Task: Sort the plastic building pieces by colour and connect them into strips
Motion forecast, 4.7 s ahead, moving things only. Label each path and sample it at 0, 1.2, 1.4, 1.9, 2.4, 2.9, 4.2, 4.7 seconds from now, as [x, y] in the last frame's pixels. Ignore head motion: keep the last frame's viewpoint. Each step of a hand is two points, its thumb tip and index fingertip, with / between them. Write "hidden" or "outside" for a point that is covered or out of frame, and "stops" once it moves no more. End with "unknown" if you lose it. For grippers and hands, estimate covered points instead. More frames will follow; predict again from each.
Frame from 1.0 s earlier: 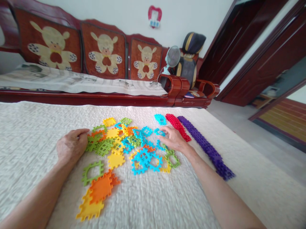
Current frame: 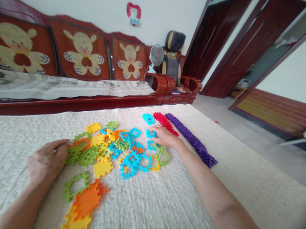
small light blue cut-out tile: [151, 134] [151, 121] [151, 121] [150, 121] [150, 121] [150, 121] hidden hidden
light blue cut-out tile: [135, 133] [135, 133] [135, 133] [135, 133] [133, 131] [139, 131] [151, 122] [151, 122]
right hand: [153, 138]/[150, 134] [150, 123]/[153, 120] [150, 124]/[153, 120] [139, 136]/[135, 128] [137, 132]/[131, 129] [138, 134]/[139, 124] [152, 127]/[153, 117] [151, 126]/[153, 117]

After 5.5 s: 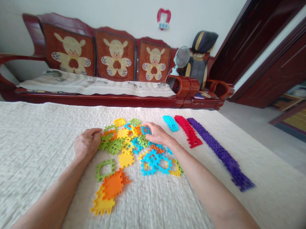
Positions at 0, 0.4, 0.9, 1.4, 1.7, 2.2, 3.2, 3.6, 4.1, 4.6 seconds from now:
light blue window tile: [146, 130] [163, 123] [176, 128] [175, 128] [175, 128] [175, 131] hidden hidden hidden hidden
light blue square frame tile: hidden hidden [151, 140] [151, 140] [151, 140] [152, 140] [149, 130] [153, 128] [164, 134] [164, 137]
right hand: [148, 136]/[142, 127] [160, 128]/[162, 119] [174, 131]/[178, 124] [173, 130]/[177, 124] [172, 130]/[175, 123] [157, 141]/[152, 141] [155, 131]/[152, 131] [158, 127]/[156, 128] [167, 129]/[162, 129] [168, 130]/[160, 128]

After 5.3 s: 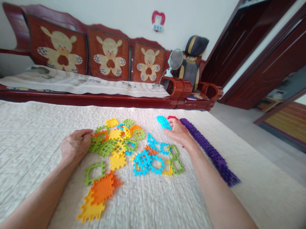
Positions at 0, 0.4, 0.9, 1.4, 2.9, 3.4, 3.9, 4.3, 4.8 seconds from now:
light blue square frame tile: [167, 125] [170, 129] [167, 129] [167, 129] [170, 132] hidden hidden hidden hidden
light blue square tile: [144, 159] [144, 159] [144, 159] [144, 159] [144, 159] [156, 142] [173, 131] stops
right hand: [165, 131]/[166, 123] [171, 134]/[172, 127] [167, 134]/[172, 127] [166, 133]/[172, 127] [156, 157]/[148, 146] [158, 148]/[155, 134] [172, 134]/[176, 131] [170, 136]/[175, 133] [173, 135]/[173, 134]

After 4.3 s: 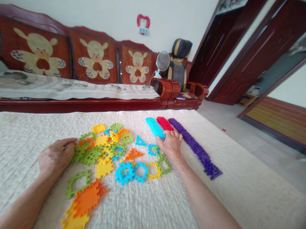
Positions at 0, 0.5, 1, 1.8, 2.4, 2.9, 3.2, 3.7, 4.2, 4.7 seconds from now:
green frame tile: [164, 166] [164, 166] [166, 167] [152, 186] stops
right hand: [159, 137]/[163, 134] [160, 136]/[161, 135] [154, 151]/[154, 144] [155, 151]/[158, 147] [156, 155]/[157, 153] [159, 150]/[159, 146] [172, 149]/[167, 151] [171, 147]/[168, 150] stops

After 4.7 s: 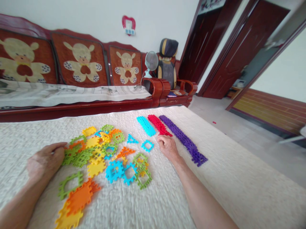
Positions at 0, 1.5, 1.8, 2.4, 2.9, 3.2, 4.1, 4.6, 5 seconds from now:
light blue square frame tile: [148, 146] [156, 137] [154, 133] [153, 134] [149, 136] [149, 136] hidden hidden hidden
light blue window tile: [115, 171] [115, 171] [115, 171] [115, 171] [115, 171] [115, 171] [146, 143] [152, 134] [152, 133]
right hand: [161, 141]/[157, 143] [153, 141]/[155, 134] [151, 136]/[153, 130] [150, 136]/[153, 131] [134, 151]/[132, 151] [118, 179]/[112, 166] [143, 147]/[147, 142] [152, 136]/[153, 134] [150, 137]/[154, 131]

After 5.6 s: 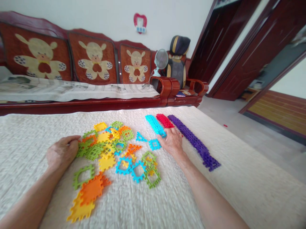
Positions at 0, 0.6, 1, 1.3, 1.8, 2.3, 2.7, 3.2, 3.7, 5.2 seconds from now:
light blue cut-out tile: [154, 144] [154, 143] [153, 144] [157, 140] [163, 135] [159, 136] [162, 136] [162, 136] hidden hidden
light blue square frame tile: [124, 165] [124, 165] [124, 165] [124, 165] [124, 165] [124, 165] [124, 165] [140, 142] [162, 148] [164, 136]
right hand: [159, 135]/[164, 132] [153, 147]/[157, 141] [151, 148]/[156, 141] [157, 145]/[159, 136] [160, 138]/[165, 131] [155, 138]/[155, 136] [127, 171]/[127, 161] [145, 153]/[138, 141] [168, 145]/[158, 143] [163, 140]/[166, 132]

